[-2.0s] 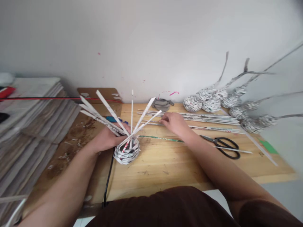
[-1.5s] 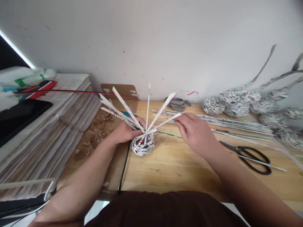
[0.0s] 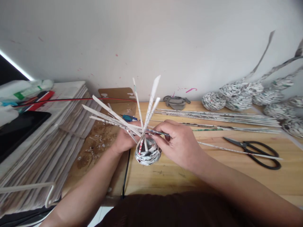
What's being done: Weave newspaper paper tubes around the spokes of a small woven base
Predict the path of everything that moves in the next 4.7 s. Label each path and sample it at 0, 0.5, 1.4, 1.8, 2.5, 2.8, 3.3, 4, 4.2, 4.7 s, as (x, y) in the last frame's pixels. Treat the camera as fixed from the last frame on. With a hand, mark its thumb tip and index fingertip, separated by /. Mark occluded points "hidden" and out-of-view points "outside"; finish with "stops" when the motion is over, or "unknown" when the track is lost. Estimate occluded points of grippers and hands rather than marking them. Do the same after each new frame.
woven newspaper base with spokes: (148, 151) (145, 144) (144, 141) (145, 142) stops
long rolled newspaper tube: (215, 129) (233, 139) (244, 137) (244, 131) (244, 131) (239, 131) (244, 132) (238, 132) (239, 132) (228, 128)
left hand: (149, 137)/(147, 135) (146, 133)/(144, 130) (144, 131)/(144, 128) (145, 131)/(148, 131) (146, 131)/(148, 132) (146, 132)/(148, 131) (143, 133)/(143, 130) (144, 133)/(145, 132) (145, 133)/(146, 131) (147, 132)/(150, 131)
right hand: (155, 136)/(155, 139) (181, 133)/(167, 124) (190, 136)/(173, 127) (193, 134)/(178, 129) (189, 136)/(176, 132) (182, 135)/(171, 133) (185, 134)/(173, 132) (181, 136)/(172, 134) (184, 136)/(174, 137) (177, 135)/(174, 140)

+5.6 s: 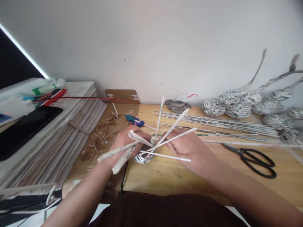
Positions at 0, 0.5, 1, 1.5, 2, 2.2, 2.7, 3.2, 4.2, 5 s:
woven newspaper base with spokes: (144, 153) (130, 179) (111, 177) (71, 172) (82, 171) (98, 166) (103, 153) (101, 153) (125, 177) (125, 180)
long rolled newspaper tube: (225, 143) (222, 161) (211, 153) (214, 141) stops
blue hot glue gun: (135, 121) (135, 121) (135, 121) (135, 121) (135, 121) (135, 121) (129, 122) (141, 135) (178, 187) (176, 189)
left hand: (146, 140)/(151, 138) (129, 160)/(136, 157) (108, 162)/(112, 159) (56, 166)/(49, 163) (70, 162)/(69, 159) (88, 152)/(88, 149) (94, 139)/(96, 136) (89, 141)/(88, 136) (121, 160)/(121, 158) (124, 162)/(125, 162)
right hand: (169, 141)/(164, 145) (158, 156)/(151, 162) (163, 143)/(162, 146) (155, 126)/(157, 129) (163, 124)/(160, 125) (165, 112)/(159, 111) (123, 129)/(134, 136) (140, 146)/(139, 144) (171, 209)/(175, 213) (168, 201)/(168, 198)

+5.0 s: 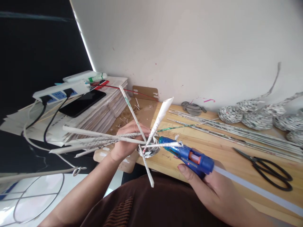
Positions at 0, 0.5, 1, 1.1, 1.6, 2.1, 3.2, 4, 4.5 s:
woven newspaper base with spokes: (148, 147) (148, 149) (147, 147) (146, 147) (139, 132) (131, 123) (145, 136) (152, 147) (152, 147)
long rolled newspaper tube: (226, 137) (226, 137) (226, 137) (226, 137) (226, 137) (226, 137) (235, 137) (255, 150) (257, 151)
blue hot glue gun: (188, 157) (187, 156) (186, 155) (186, 157) (189, 137) (148, 119) (149, 122) stops
left hand: (149, 135)/(150, 134) (150, 136)/(151, 137) (148, 137)/(152, 137) (148, 136)/(153, 137) (135, 122)/(135, 120) (129, 112)/(125, 108) (142, 127)/(141, 124) (151, 136)/(152, 134) (150, 137)/(150, 134)
right hand: (180, 167)/(179, 167) (180, 165)/(180, 166) (180, 165)/(184, 169) (180, 165)/(183, 171) (183, 142)/(179, 149) (153, 117)/(143, 118) (186, 127)/(183, 127) (197, 143)/(187, 138) (198, 145)/(189, 142)

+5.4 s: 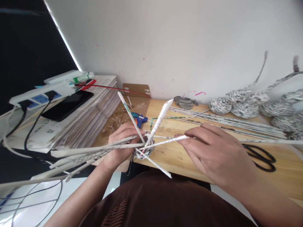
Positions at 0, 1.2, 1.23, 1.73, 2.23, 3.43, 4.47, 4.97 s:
woven newspaper base with spokes: (143, 147) (151, 153) (151, 155) (150, 154) (150, 154) (157, 148) (156, 148) (155, 150)
long rolled newspaper tube: (239, 141) (228, 151) (228, 152) (218, 144) (224, 155) (224, 126) (219, 126) (217, 125)
left hand: (142, 136)/(144, 135) (150, 143)/(156, 140) (150, 144)/(156, 140) (151, 148)/(154, 144) unknown
right hand: (187, 141)/(179, 141) (169, 144)/(163, 142) (168, 144)/(163, 143) (156, 141)/(161, 149) (162, 142)/(159, 144) (159, 140)/(161, 139) (158, 141)/(162, 143) (156, 145)/(161, 143)

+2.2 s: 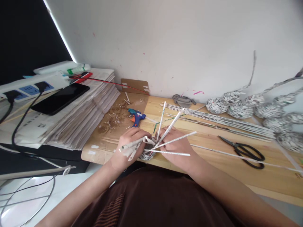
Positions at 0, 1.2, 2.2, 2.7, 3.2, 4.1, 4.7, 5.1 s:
woven newspaper base with spokes: (148, 151) (154, 145) (153, 145) (153, 147) (154, 149) (156, 150) (154, 151) (156, 150)
long rolled newspaper tube: (224, 153) (220, 120) (218, 120) (213, 119) (221, 112) (232, 109) (234, 150) (224, 141)
right hand: (159, 139)/(157, 142) (157, 138)/(159, 136) (155, 138)/(160, 140) (154, 143)/(158, 140) (157, 144)/(157, 142) (164, 127)/(161, 127) (178, 135)/(177, 136) (170, 140)/(168, 144)

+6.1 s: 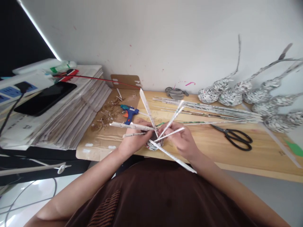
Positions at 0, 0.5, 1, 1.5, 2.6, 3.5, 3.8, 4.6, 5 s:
woven newspaper base with spokes: (154, 141) (154, 143) (154, 148) (156, 139) (156, 142) (155, 144) (155, 145) (157, 142) (158, 142)
long rolled newspaper tube: (213, 122) (213, 123) (212, 123) (214, 125) (205, 120) (207, 122) (209, 121) (217, 152) (219, 149)
left hand: (153, 129)/(156, 129) (155, 131)/(156, 130) (151, 130)/(153, 132) (152, 130)/(156, 129) (155, 131)/(160, 133) (155, 132)/(158, 134) (154, 133)/(155, 135) (152, 131)/(156, 132) (153, 133)/(159, 131)
right hand: (165, 129)/(161, 132) (155, 134)/(152, 135) (149, 149)/(150, 144) (165, 133)/(164, 135) (163, 128)/(163, 125) (163, 138)/(158, 135) (163, 136)/(162, 136) (161, 130)/(161, 130) (162, 132)/(160, 132)

